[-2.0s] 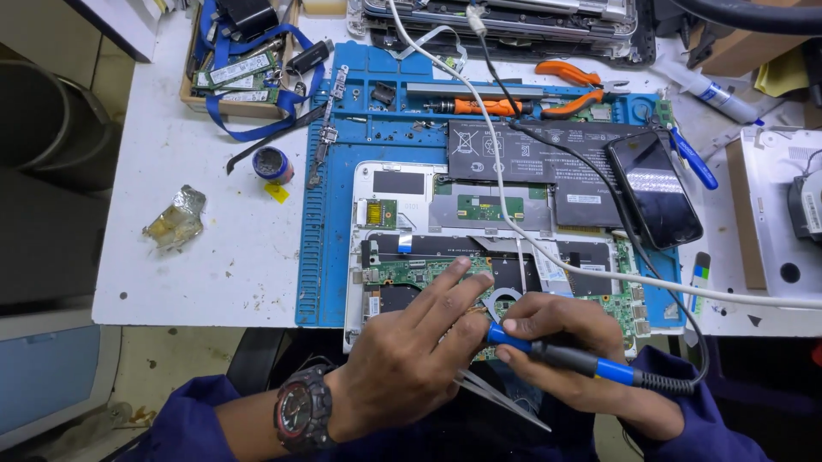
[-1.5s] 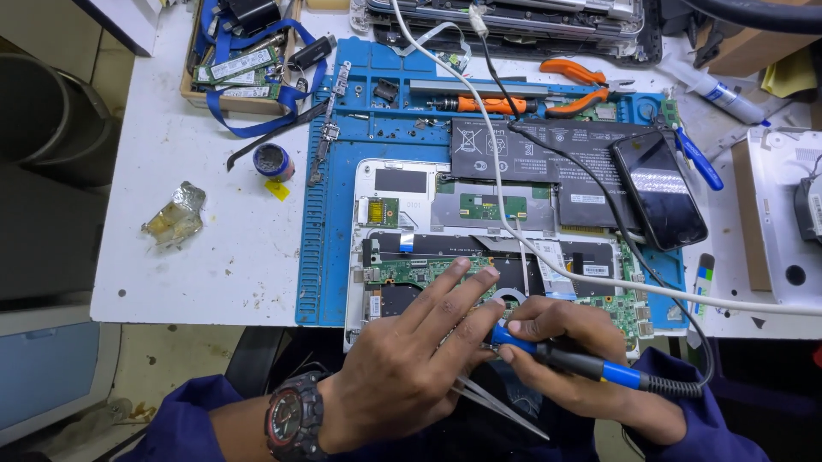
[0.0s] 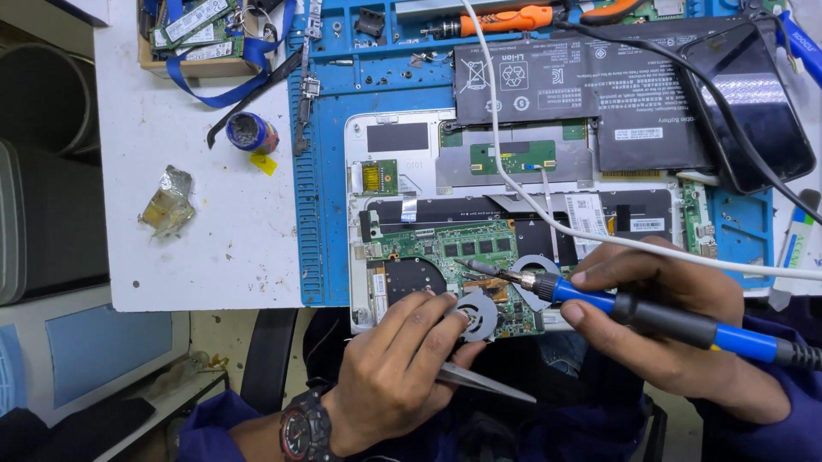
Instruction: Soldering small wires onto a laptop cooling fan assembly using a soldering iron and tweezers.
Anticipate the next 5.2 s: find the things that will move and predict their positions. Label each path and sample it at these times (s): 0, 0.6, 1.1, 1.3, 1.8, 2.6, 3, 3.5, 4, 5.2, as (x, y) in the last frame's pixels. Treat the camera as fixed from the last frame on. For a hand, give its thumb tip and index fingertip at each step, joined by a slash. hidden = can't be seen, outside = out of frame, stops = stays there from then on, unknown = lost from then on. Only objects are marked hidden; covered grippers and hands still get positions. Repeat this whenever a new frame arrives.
blue and black soldering iron: (623, 308) (627, 295) (634, 282) (644, 278) (650, 289) (522, 286) (512, 284) (514, 283) (513, 280) (510, 278)
metal tweezers: (475, 381) (455, 355) (342, 199) (308, 220) (303, 210) stops
silver fan plate with motor hub: (477, 316) (463, 294) (455, 295) (455, 295) (461, 291) (462, 287) (458, 287) (469, 280) (468, 284) (457, 281)
left hand: (485, 340)/(461, 316) (447, 319)/(453, 287) (318, 223)/(318, 197) (380, 281)/(385, 252) (441, 296)/(441, 294) (440, 280)/(437, 290) (433, 287)/(438, 282) (470, 289)/(453, 288) (445, 275)/(444, 292) (439, 291)/(444, 285)
right hand: (570, 309)/(581, 282) (577, 295)/(587, 267) (584, 283)/(599, 252) (596, 278)/(606, 251) (606, 295)/(613, 267) (485, 318)/(487, 286) (471, 309)/(479, 278) (482, 306)/(485, 279) (478, 305)/(484, 275) (470, 305)/(478, 274)

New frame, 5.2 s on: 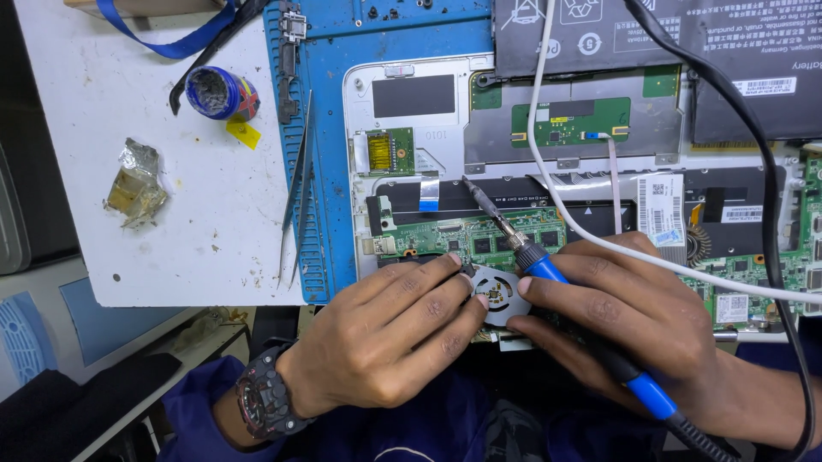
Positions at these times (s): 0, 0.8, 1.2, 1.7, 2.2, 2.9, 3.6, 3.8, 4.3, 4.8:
blue and black soldering iron: (568, 293) (567, 292) (560, 291) (561, 290) (562, 289) (559, 290) (716, 392) (719, 398) (720, 390) (668, 405)
silver fan plate with motor hub: (497, 295) (494, 295) (484, 297) (483, 297) (483, 296) (479, 298) (468, 303) (475, 303) (465, 303) (464, 302)
left hand: (475, 317)/(480, 304) (473, 318)/(478, 301) (461, 313)/(464, 306) (462, 315)/(456, 311) (459, 314)/(452, 311) (458, 317)/(454, 312) (453, 311)/(437, 315) (454, 312)/(445, 311) (446, 310)/(440, 305) (443, 312)/(437, 309)
right hand: (511, 323)/(524, 286) (511, 320)/(524, 285) (508, 323)/(520, 290) (507, 323)/(518, 290) (506, 325)/(520, 290) (506, 324)/(517, 286) (678, 391)/(661, 341) (666, 388)/(659, 365) (658, 383)/(642, 345) (607, 392)/(593, 371)

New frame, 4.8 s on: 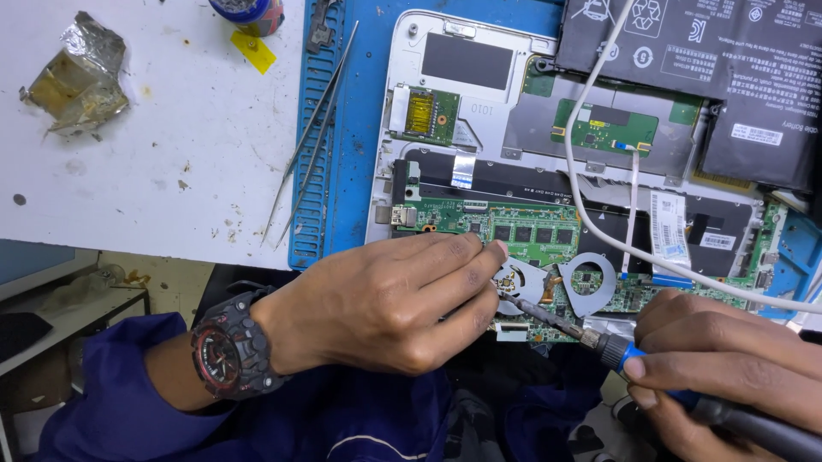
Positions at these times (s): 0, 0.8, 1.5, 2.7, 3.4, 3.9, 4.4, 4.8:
blue and black soldering iron: (694, 398) (685, 395) (686, 382) (738, 366) (715, 349) (708, 363) (777, 357) (732, 344)
silver fan plate with motor hub: (516, 285) (512, 283) (506, 286) (504, 284) (505, 285) (504, 286) (507, 288) (532, 308)
left hand: (493, 293)/(478, 289) (487, 295)/(477, 285) (488, 288)/(473, 287) (486, 292)/(478, 280) (487, 287)/(475, 278) (485, 290)/(473, 281) (483, 282)/(466, 289) (614, 412)/(599, 354)
right hand: (629, 384)/(621, 364) (623, 376)/(613, 363) (620, 375)/(610, 350) (654, 357)/(661, 318) (635, 341)/(641, 303) (633, 357)/(634, 316) (675, 334)/(701, 309) (649, 335)/(659, 307)

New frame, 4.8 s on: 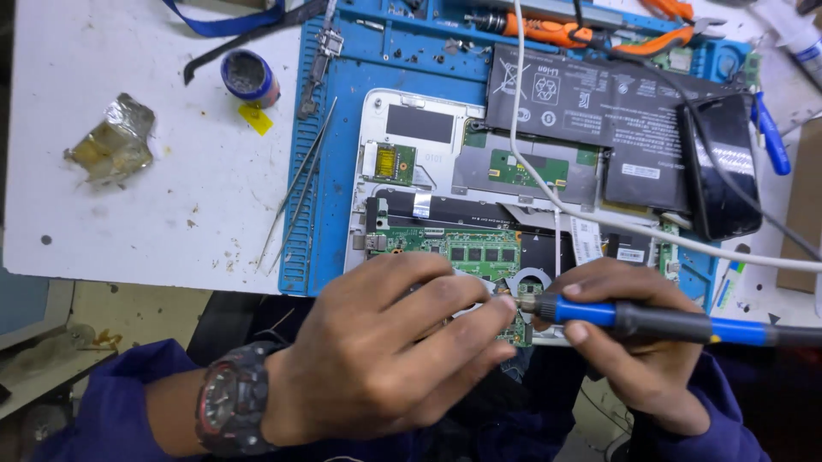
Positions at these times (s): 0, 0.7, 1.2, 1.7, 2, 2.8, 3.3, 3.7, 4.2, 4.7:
blue and black soldering iron: (619, 317) (608, 336) (592, 346) (611, 340) (644, 313) (617, 305) (611, 307) stops
silver fan plate with motor hub: (465, 291) (502, 308) (490, 296) (480, 287) (476, 283) (460, 278) (458, 278) stops
left hand: (513, 345)/(504, 310) (548, 404)/(566, 370) (546, 338)/(563, 278) (557, 346)/(567, 308) (461, 308)/(458, 289) (441, 279)/(460, 248) (444, 276)/(460, 243) (437, 299)/(468, 246) (436, 294)/(455, 256) (428, 296)/(435, 290)
right hand: (563, 319)/(569, 297) (550, 330)/(571, 311) (541, 345)/(559, 324) (559, 338)/(573, 313) (585, 316)/(588, 274) (553, 314)/(558, 282) (543, 317)/(551, 286) stops

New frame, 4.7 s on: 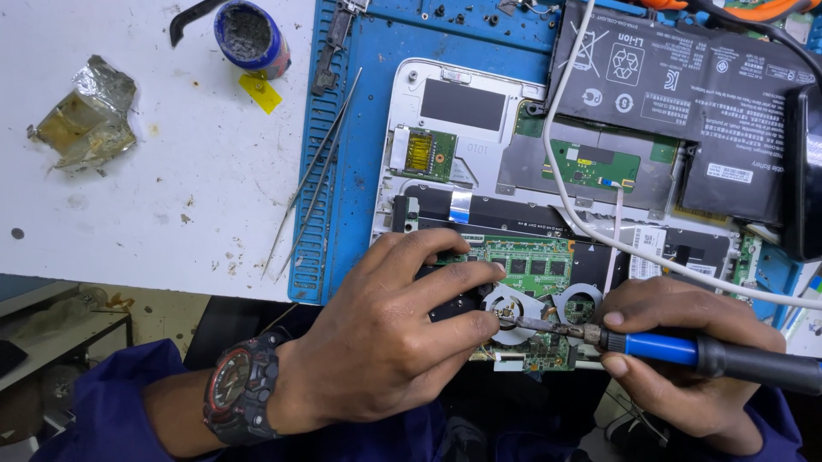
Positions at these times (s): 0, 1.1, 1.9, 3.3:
blue and black soldering iron: (697, 353) (709, 398) (689, 396) (689, 399)
right hand: (603, 349)/(616, 317) (605, 374)/(621, 332) (589, 374)/(603, 328) (591, 381)/(603, 328)

